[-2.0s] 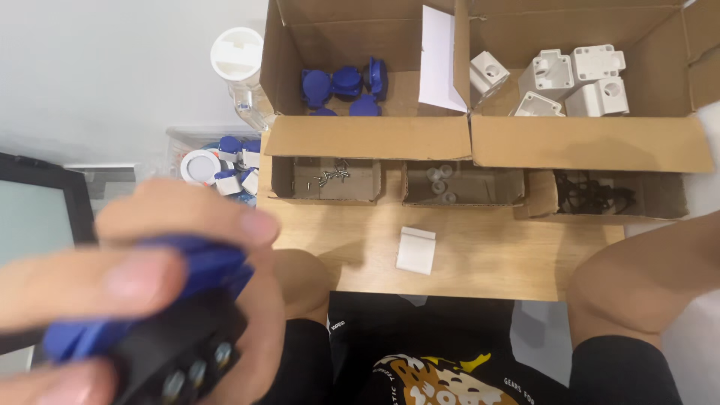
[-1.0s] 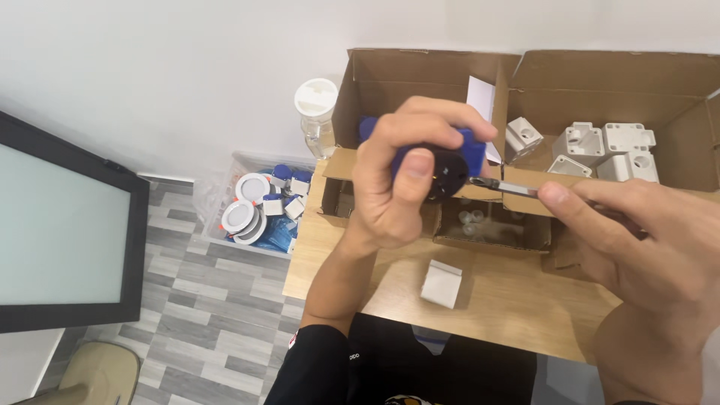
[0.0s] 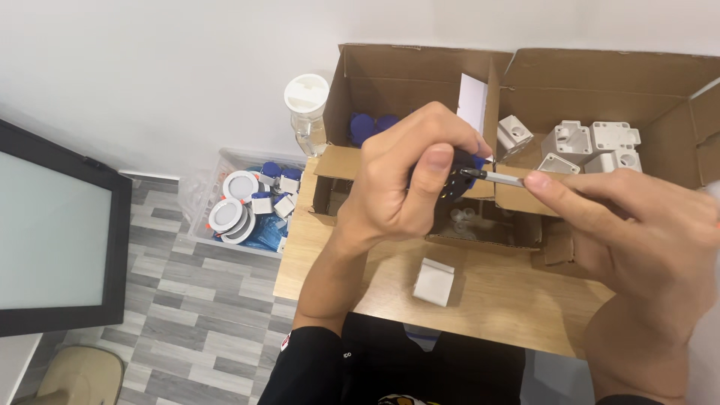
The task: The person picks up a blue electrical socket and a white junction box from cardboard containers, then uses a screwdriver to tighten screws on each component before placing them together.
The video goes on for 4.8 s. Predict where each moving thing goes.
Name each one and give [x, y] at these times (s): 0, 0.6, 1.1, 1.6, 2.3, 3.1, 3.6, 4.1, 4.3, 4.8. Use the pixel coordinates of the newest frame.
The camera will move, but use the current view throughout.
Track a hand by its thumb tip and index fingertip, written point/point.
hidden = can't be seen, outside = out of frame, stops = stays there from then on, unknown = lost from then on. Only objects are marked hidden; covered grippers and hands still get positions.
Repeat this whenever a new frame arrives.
blue and black lidded electrical socket: [457, 175] [431, 195] [440, 158] [424, 197] [437, 193] [442, 172] [419, 156] [423, 181] [433, 181] [437, 157]
screwdriver with orange handle: [557, 189] [528, 227] [548, 188] [526, 231] [544, 230] [535, 203] [561, 221] [546, 223] [538, 221] [537, 202]
left hand: [442, 145]/[477, 152] [446, 212]/[482, 185] [438, 114]/[461, 144] [449, 198]/[464, 179] [416, 169]/[463, 172] [435, 147]/[459, 155] [430, 153]/[444, 143] [379, 150]/[439, 157] [398, 151]/[452, 157] [413, 118]/[452, 135]
right hand: [596, 171]/[533, 182] [545, 237]/[506, 208] [576, 167]/[519, 163] [536, 237]/[500, 214] [578, 222]/[523, 223] [549, 188]/[512, 193] [564, 222]/[532, 194] [583, 208]/[527, 209] [562, 200]/[497, 211] [557, 182]/[488, 188]

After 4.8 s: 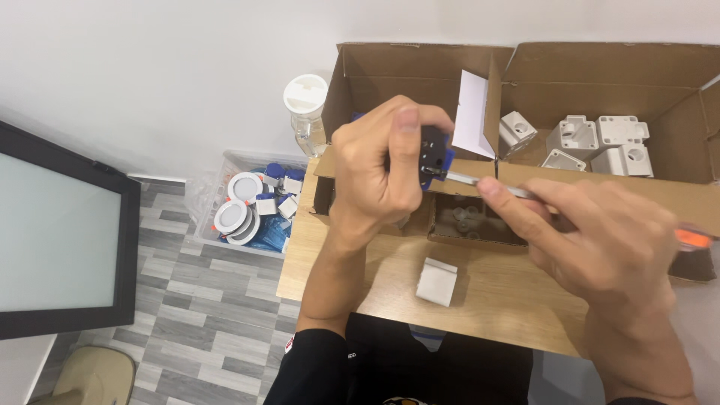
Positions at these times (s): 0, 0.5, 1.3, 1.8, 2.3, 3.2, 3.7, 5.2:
blue and black lidded electrical socket: [431, 155] [427, 145] [433, 182] [440, 166] [419, 154] [432, 185] [428, 174] [390, 139]
screwdriver with orange handle: [538, 199] [519, 191] [556, 214] [550, 200] [516, 192] [552, 206] [545, 191] [580, 186]
left hand: [405, 116]/[447, 133] [418, 124]/[438, 130] [404, 150]/[449, 157] [426, 123]/[456, 149] [420, 138]/[439, 138] [420, 183]/[453, 163] [420, 209]/[455, 151] [382, 176]/[415, 112]
right hand: [559, 179]/[487, 186] [536, 191]/[488, 179] [589, 192]/[516, 201] [577, 176]/[494, 181] [516, 194]/[487, 174] [571, 178]/[501, 193] [557, 166]/[502, 178] [546, 188]/[537, 160]

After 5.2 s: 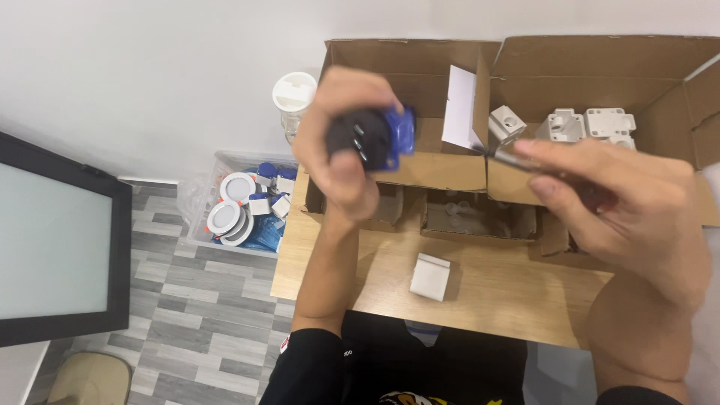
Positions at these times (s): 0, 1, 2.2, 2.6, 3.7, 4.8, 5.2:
blue and black lidded electrical socket: [371, 137] [501, 117] [505, 143] [501, 153] [490, 160] [488, 164] [490, 169]
screwdriver with orange handle: [562, 180] [575, 173] [551, 191] [551, 207] [657, 163] [611, 198] [552, 217]
left hand: [363, 173]/[396, 110] [469, 83]/[536, 91] [492, 124]/[529, 88] [486, 118]/[532, 105] [471, 110]/[537, 135] [478, 115]/[535, 141] [486, 124]/[541, 138]
right hand: [530, 183]/[520, 155] [513, 150]/[548, 106] [492, 182]/[536, 127] [476, 189]/[536, 141] [599, 160]/[564, 137] [569, 188]/[556, 144] [493, 203]/[532, 149]

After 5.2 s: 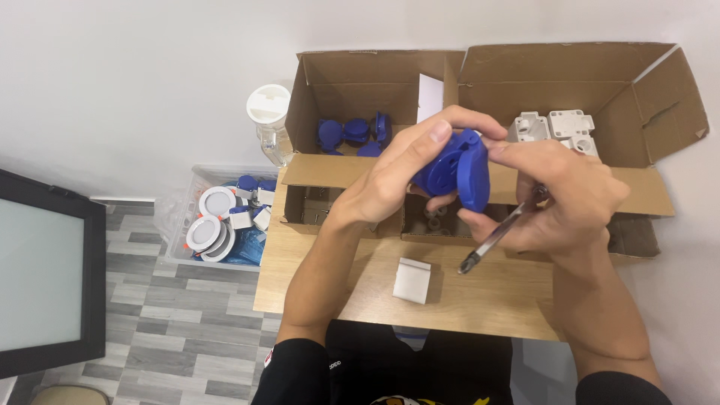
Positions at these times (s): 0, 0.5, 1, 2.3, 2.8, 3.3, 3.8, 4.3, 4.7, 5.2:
blue and black lidded electrical socket: [457, 170] [461, 172] [458, 155] [469, 157] [418, 130] [370, 94] [355, 128] [358, 129] stops
screwdriver with orange handle: [518, 214] [512, 216] [508, 218] [576, 227] [514, 241] [435, 276] [433, 277] [499, 227] [538, 241] [558, 248]
white plastic junction box: [412, 280] [412, 280] [412, 280] [412, 280] [412, 280] [405, 279] [404, 283] [456, 191] [478, 179] [505, 181]
left hand: [447, 127]/[501, 139] [449, 144]/[501, 130] [467, 175]/[490, 109] [466, 191]/[472, 145] [424, 158]/[427, 85] [389, 114]/[364, 69] [367, 126]/[356, 96] [429, 146]/[429, 109] [485, 232]/[480, 114] [520, 243]/[498, 127]
right hand: [462, 203]/[495, 150] [447, 205]/[492, 157] [466, 192]/[496, 155] [510, 168]/[522, 135] [461, 224]/[459, 186] [403, 301]/[400, 261] [413, 302]/[413, 275] [469, 242]/[468, 163] [470, 220]/[514, 144] [505, 242]/[565, 155]

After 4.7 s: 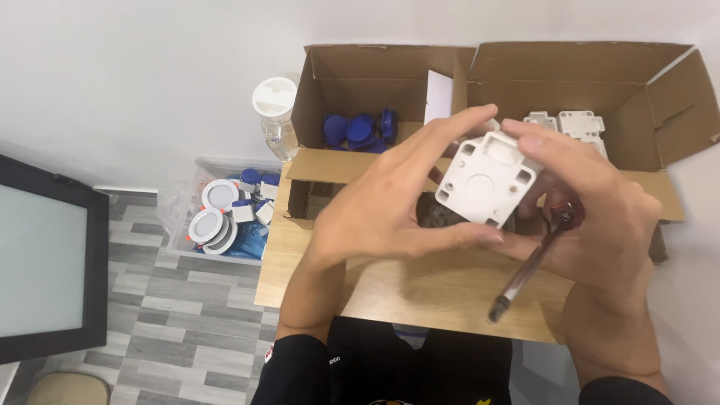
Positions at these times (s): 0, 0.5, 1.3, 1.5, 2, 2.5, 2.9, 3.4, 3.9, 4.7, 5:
screwdriver with orange handle: [546, 245] [567, 254] [657, 253] [657, 251] [655, 248] [639, 246] [639, 242] [636, 238] [632, 234] stops
white plastic junction box: [487, 181] [518, 184] [519, 194] stops
left hand: [492, 235]/[490, 114] [528, 247]/[510, 128] [540, 251]/[524, 158] [539, 248]/[524, 161] [536, 242]/[528, 166] [528, 241]/[527, 169] [528, 241]/[526, 168] [530, 236]/[527, 166] stops
right hand: [476, 221]/[524, 146] [512, 246]/[579, 159] [557, 215]/[531, 142] [556, 217]/[532, 144] [554, 214]/[530, 148] [544, 214]/[525, 149] [542, 214]/[525, 148] [544, 210]/[522, 146] stops

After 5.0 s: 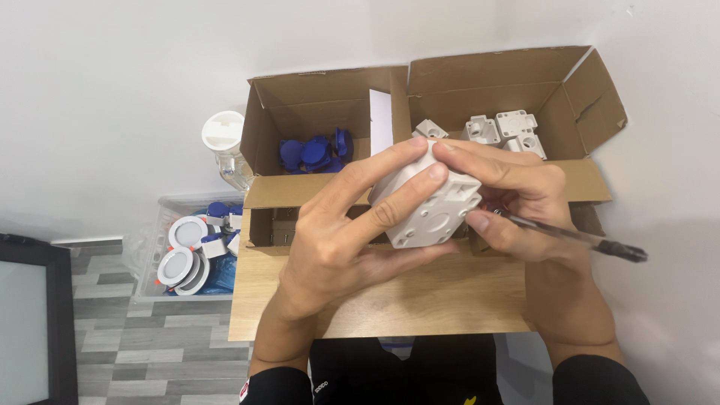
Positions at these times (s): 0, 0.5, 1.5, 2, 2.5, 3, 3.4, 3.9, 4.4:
screwdriver with orange handle: [542, 227] [540, 226] [484, 236] [484, 228] [489, 228] stops
left hand: [460, 240]/[437, 172] [460, 237]/[436, 168] [457, 215]/[442, 160] [455, 208]/[446, 162] [451, 210]/[447, 163] stops
right hand: [469, 210]/[444, 152] [466, 210]/[442, 149] [434, 225]/[433, 137] [432, 220]/[432, 143] [431, 224]/[433, 145] stops

